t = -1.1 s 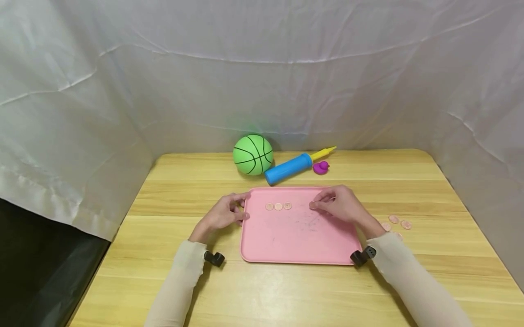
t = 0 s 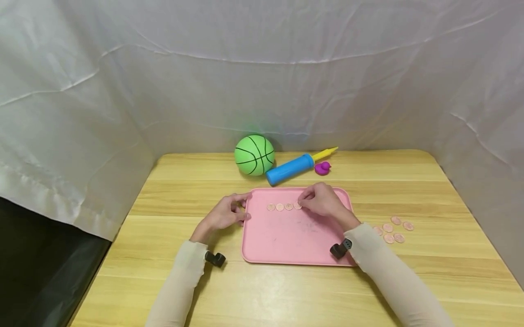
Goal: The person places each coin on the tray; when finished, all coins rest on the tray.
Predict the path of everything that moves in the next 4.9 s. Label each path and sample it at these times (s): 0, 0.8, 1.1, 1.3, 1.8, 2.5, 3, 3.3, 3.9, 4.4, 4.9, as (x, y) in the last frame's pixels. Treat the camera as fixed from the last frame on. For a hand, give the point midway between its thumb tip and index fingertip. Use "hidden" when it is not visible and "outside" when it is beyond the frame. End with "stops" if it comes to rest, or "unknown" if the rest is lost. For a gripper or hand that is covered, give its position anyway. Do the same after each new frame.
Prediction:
right hand: (301, 202) (311, 203) (324, 204) (332, 204) (357, 201) (385, 205) (393, 213) (394, 216) (398, 222) (396, 221) (389, 217)

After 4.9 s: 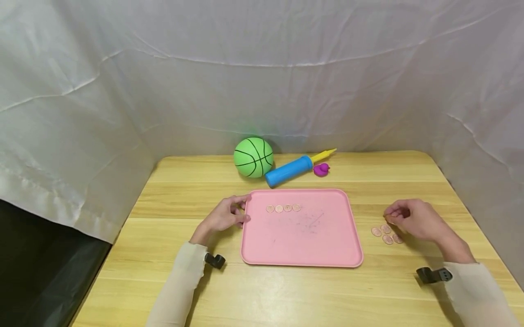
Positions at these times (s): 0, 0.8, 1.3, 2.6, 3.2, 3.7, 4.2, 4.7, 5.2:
copper coin: (388, 218) hidden hidden (308, 207) stops
right hand: (388, 218) (366, 213) (348, 209) (309, 204) (306, 204) (312, 204) (320, 205) (334, 205) (356, 202)

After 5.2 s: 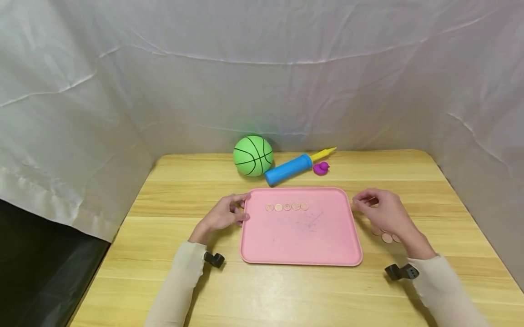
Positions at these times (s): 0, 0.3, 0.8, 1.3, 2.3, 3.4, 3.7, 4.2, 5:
copper coin: hidden hidden hidden hidden (405, 225) (395, 221) (383, 220) (360, 215) (320, 211)
right hand: (356, 202) (368, 204) (386, 206) (400, 210) (402, 221) (395, 221) (385, 217) (360, 215) (324, 210)

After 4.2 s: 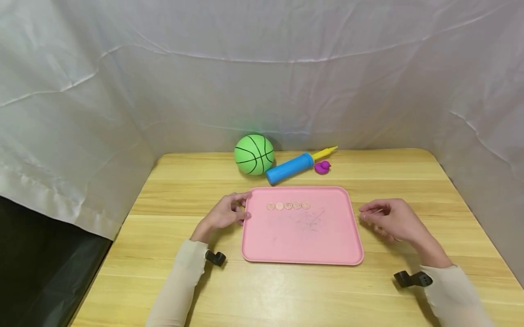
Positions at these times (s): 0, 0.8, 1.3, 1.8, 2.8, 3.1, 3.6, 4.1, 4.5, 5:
copper coin: (361, 214) (321, 209) (305, 207) (293, 209) (270, 214) stops
right hand: (362, 214) (325, 209) (306, 207) (290, 204) (271, 211) (281, 202) (306, 195) (334, 196) (353, 203) (366, 216)

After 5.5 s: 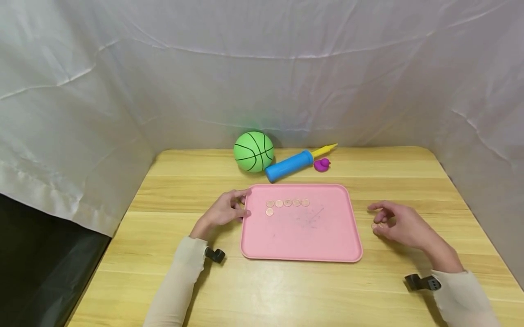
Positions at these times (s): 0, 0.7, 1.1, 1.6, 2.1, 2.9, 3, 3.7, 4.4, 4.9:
copper coin: hidden (376, 226) (370, 217) (355, 206) (333, 208) (308, 210) (305, 211) (282, 210) stops
right hand: (372, 220) (370, 223) (373, 218) (357, 204) (335, 206) (312, 209) (308, 209) (285, 208) (284, 205) (306, 201)

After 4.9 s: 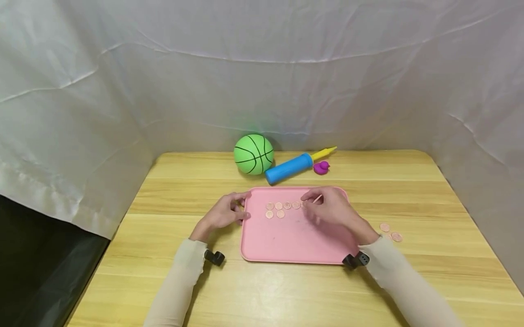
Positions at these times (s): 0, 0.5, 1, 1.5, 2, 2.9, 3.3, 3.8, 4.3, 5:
copper coin: (385, 227) (385, 227) (385, 227) (385, 227) (385, 227) (383, 223) (383, 222) (377, 220) (361, 218) (339, 214)
right hand: (305, 203) (335, 201) (359, 205) (376, 211) (383, 217) (381, 221) (380, 220) (376, 215) (365, 212) (340, 212)

